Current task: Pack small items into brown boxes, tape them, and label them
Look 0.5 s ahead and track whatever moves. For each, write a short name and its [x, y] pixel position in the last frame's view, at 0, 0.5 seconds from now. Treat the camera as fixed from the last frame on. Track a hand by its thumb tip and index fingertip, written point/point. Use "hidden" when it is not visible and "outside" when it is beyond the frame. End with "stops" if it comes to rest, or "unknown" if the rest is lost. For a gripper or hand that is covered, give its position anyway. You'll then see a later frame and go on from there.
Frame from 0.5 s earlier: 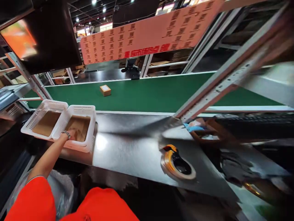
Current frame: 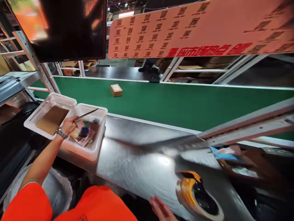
brown folding cardboard box: [85, 114] [146, 163]

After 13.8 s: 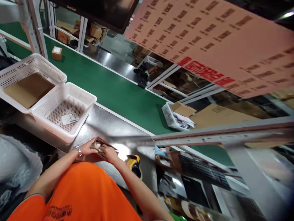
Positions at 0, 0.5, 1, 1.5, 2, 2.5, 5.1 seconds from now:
brown folding cardboard box: [104, 149] [105, 152] [103, 150] [103, 151] [103, 151] [103, 150] [100, 154]
yellow tape dispenser: [134, 166] [134, 166] [134, 166] [134, 166] [134, 166] [134, 166] [114, 157]
bunch of small bagged items: [99, 149] [107, 153] [112, 157] [113, 158] [111, 152] [111, 152] hidden
left hand: [97, 152]/[99, 138] [99, 149]/[101, 141] [105, 155]/[101, 153] [109, 159]/[103, 159] [103, 151]/[100, 137] [102, 149]/[96, 138] [96, 137]/[94, 141]
right hand: [101, 153]/[98, 151] [109, 155]/[103, 153] [114, 153]/[109, 145] [113, 156]/[112, 146] [108, 150]/[107, 147] [116, 148]/[111, 149] [116, 164]/[113, 154]

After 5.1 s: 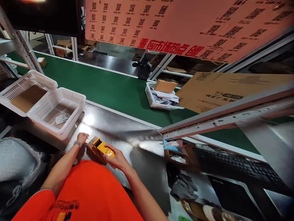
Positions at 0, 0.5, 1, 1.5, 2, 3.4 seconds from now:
brown folding cardboard box: [95, 150] [95, 150] [95, 148] [102, 154] [122, 163] [96, 146]
yellow tape dispenser: [104, 149] [105, 149] [105, 150] [119, 169] [137, 171] [116, 154]
left hand: [91, 134]/[89, 138] [90, 142]/[89, 141] [92, 154]/[99, 143] [92, 157]/[103, 146] [112, 169]/[125, 148] [88, 152]/[92, 137]
right hand: [103, 155]/[103, 147] [105, 155]/[104, 148] [106, 157]/[105, 149] [121, 177]/[116, 166] [144, 184]/[135, 168] [118, 158]/[112, 152]

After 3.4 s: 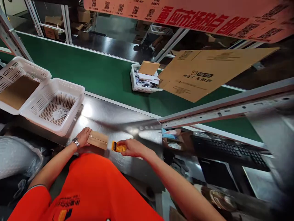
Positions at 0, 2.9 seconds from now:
brown folding cardboard box: [97, 140] [118, 136]
yellow tape dispenser: [119, 147] [149, 154]
white shipping label: [60, 113] [115, 146]
left hand: [90, 146]/[93, 130] [116, 145]/[110, 144]
right hand: [121, 152]/[115, 145] [120, 156]/[114, 155]

